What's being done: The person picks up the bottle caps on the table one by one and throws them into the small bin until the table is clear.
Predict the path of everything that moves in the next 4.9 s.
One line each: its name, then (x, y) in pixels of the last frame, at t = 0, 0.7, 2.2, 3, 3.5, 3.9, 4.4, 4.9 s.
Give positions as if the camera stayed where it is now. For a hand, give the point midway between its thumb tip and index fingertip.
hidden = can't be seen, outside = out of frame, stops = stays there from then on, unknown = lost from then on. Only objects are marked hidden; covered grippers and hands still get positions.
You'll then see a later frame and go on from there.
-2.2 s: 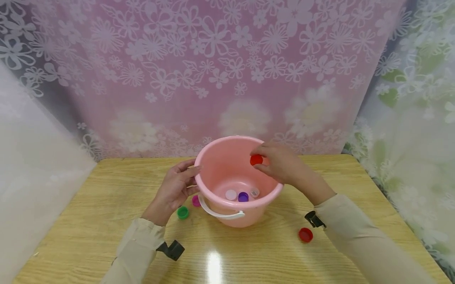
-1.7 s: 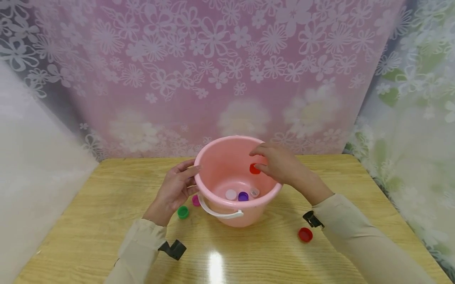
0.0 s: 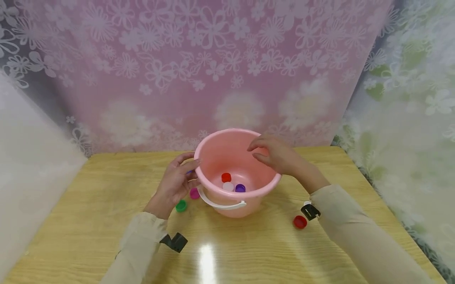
white printed bottle cap: (307, 204) (307, 204) (309, 205) (306, 152) (286, 132) (263, 138) (252, 147) (251, 152)
right hand: (256, 153) (270, 141) (306, 207) (308, 153) (287, 134) (264, 140) (251, 149) (251, 155)

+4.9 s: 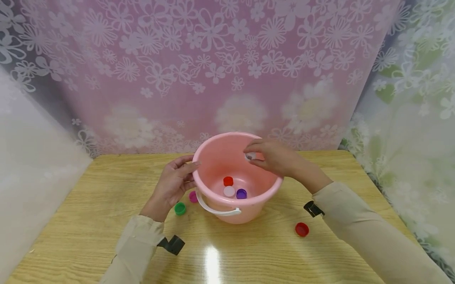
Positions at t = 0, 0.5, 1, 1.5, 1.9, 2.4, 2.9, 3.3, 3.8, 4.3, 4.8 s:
white printed bottle cap: (250, 156) (253, 192) stops
dark red bottle cap: (302, 230) (302, 230) (302, 230) (302, 230) (302, 229) (302, 230) (302, 230) (304, 209) (304, 150) (264, 145) (233, 162)
right hand: (250, 159) (262, 149) (302, 159) (301, 212) (299, 232) (300, 234) (301, 234) (304, 212) (306, 156) (267, 149) (235, 168)

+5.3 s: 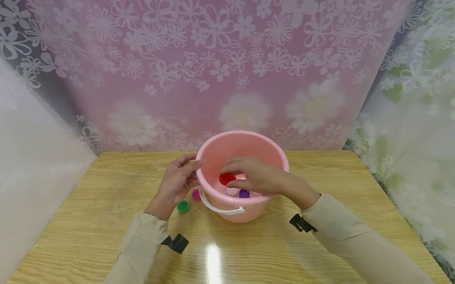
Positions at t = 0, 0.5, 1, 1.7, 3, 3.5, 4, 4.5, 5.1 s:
left hand: (207, 158) (207, 158) (208, 158) (207, 159) (207, 160) (206, 160) (187, 168) (167, 190) (171, 200)
right hand: (227, 182) (233, 175) (259, 150) (287, 145) (283, 155) stops

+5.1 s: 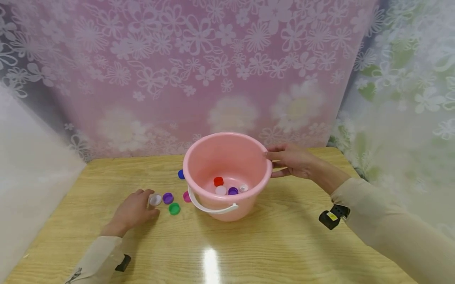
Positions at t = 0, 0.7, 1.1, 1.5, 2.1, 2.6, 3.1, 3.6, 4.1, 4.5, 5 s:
translucent white bottle cap: (155, 200) (156, 200) (155, 199) (154, 200) (152, 187) (169, 151) (197, 145) (218, 153) (221, 160) (221, 168) (230, 181)
left hand: (162, 202) (163, 198) (162, 199) (162, 201) (161, 186) (178, 150) (206, 147) (226, 155) (231, 160) stops

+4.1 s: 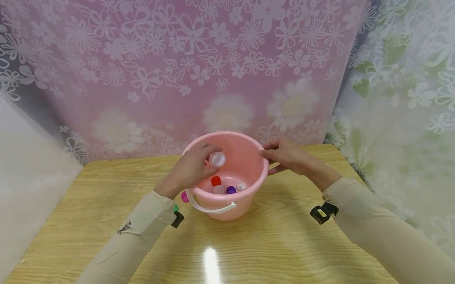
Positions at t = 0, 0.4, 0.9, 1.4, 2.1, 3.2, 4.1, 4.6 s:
translucent white bottle cap: (218, 159) (218, 167) (227, 180) stops
blue bottle cap: (179, 174) (179, 174) (179, 174) (179, 174) (179, 174) (179, 171) (165, 149) (176, 129)
left hand: (227, 159) (227, 162) (226, 162) (204, 143) (183, 170) (189, 176) (177, 150) (189, 131)

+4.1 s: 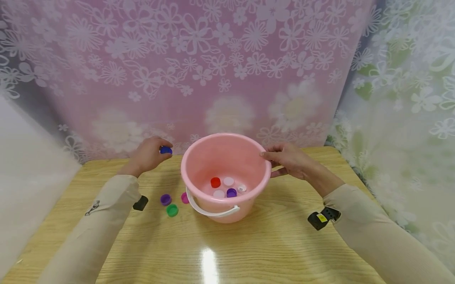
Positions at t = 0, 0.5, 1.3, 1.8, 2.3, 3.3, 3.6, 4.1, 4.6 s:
blue bottle cap: (166, 150) (177, 130) (229, 148) (231, 152) (233, 192) hidden hidden hidden hidden
left hand: (178, 150) (191, 132) (242, 153) (242, 157) (238, 153) (172, 176) (172, 192) (171, 202) (170, 203)

